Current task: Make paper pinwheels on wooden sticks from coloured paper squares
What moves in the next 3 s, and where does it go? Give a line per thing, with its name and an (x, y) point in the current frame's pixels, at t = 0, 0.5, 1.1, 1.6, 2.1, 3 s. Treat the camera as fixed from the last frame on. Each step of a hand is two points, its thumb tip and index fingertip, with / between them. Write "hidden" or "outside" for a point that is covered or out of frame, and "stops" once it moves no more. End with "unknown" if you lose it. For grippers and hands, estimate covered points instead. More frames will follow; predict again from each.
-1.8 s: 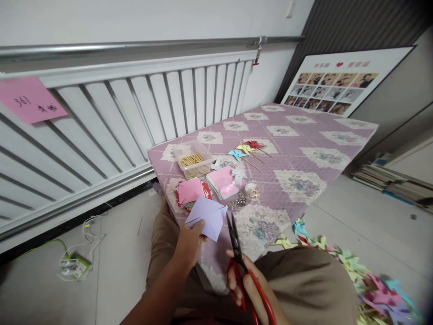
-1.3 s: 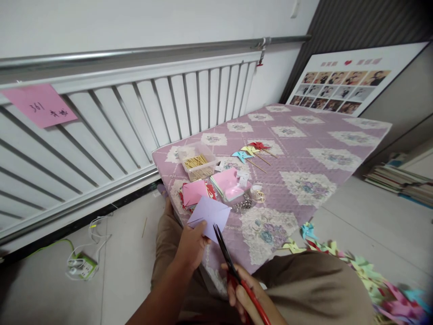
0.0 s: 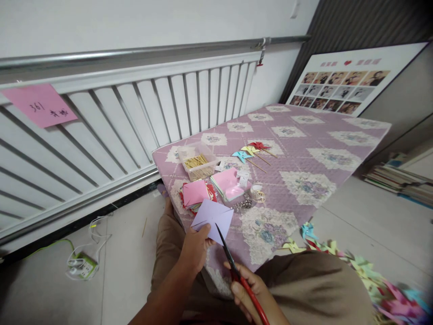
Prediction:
red-handled scissors: (236, 274) (238, 276) (283, 261) (292, 214) (276, 208) (278, 211)
right hand: (231, 279)/(223, 263) (237, 285)/(227, 267) (282, 272)/(273, 250) (287, 216)/(292, 212) (273, 214)/(275, 214) (229, 236)/(226, 232)

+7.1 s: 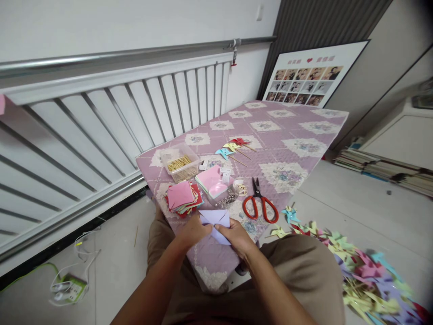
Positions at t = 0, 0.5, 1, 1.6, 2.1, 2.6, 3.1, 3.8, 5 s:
lavender paper square: (215, 224) (217, 223) (219, 218) (220, 216) (221, 214) (222, 213) (211, 212) (206, 214) (206, 215)
left hand: (211, 227)/(214, 223) (212, 224)/(210, 219) (215, 223)/(215, 227) (224, 221)/(220, 221) (223, 217)/(220, 219) (223, 216)/(220, 218) (211, 212)/(207, 213) (207, 214)/(204, 214) (208, 217)/(205, 219)
right hand: (215, 225)/(212, 220) (216, 223)/(214, 220) (220, 218)/(220, 216) (221, 217)/(221, 214) (222, 216)/(223, 212) (223, 216)/(224, 212) (223, 219)/(230, 223) (215, 232)/(210, 225) (211, 221)/(212, 230)

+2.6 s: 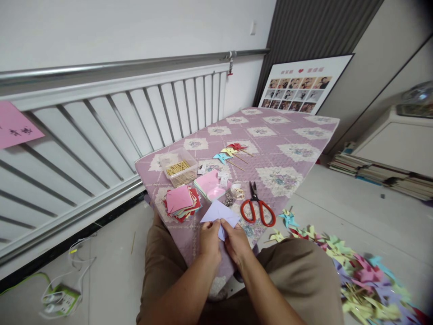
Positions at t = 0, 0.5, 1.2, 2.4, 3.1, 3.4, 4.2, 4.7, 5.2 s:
lavender paper square: (220, 217) (209, 215) (204, 217) (205, 218) (204, 219) (205, 219) (205, 219) (203, 222) (206, 230)
left hand: (221, 219)/(218, 222) (209, 215)/(206, 216) (205, 218)/(202, 218) (207, 221)/(203, 222) (207, 222)/(205, 225) (206, 223)/(205, 228) (207, 223)/(206, 228) (204, 224)/(202, 224) (204, 230)/(202, 229)
right hand: (220, 219)/(222, 215) (221, 222)/(228, 226) (213, 235)/(208, 228) (209, 225)/(210, 234) (210, 224)/(211, 234) (210, 224)/(212, 233) (210, 224)/(211, 233) (225, 222)/(224, 225) (224, 239)/(217, 234)

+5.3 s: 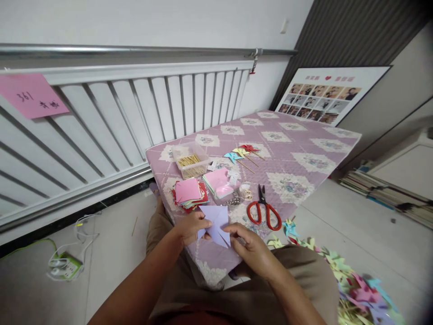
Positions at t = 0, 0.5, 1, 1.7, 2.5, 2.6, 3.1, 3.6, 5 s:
left hand: (214, 224)/(212, 223) (214, 228)/(216, 227) (215, 230)/(215, 230) (216, 231)/(218, 232) (215, 229)/(216, 230) (216, 230)/(216, 230) (216, 230)/(216, 233) (219, 225)/(219, 228) (220, 221)/(219, 221)
right hand: (232, 238)/(224, 231) (231, 241)/(221, 239) (228, 235)/(228, 243) (226, 229)/(230, 238) (224, 227)/(233, 204) (223, 227)/(236, 202) (222, 227)/(236, 201) (223, 226)/(237, 203) (231, 221)/(237, 210)

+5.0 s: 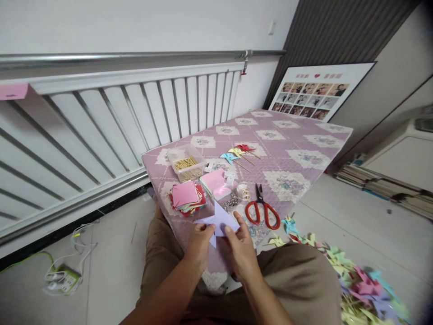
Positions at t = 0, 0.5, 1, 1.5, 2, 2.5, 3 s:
lavender paper square: (219, 222) (217, 228) (219, 233) stops
left hand: (218, 224)/(217, 224) (213, 227)/(214, 227) (214, 231)/(216, 234) (218, 233)/(219, 235) stops
right hand: (228, 223)/(234, 212) (236, 236)/(228, 231) (231, 240)/(227, 244) (227, 233)/(228, 241) (227, 230)/(226, 237) (227, 228)/(229, 235) (226, 227)/(228, 233)

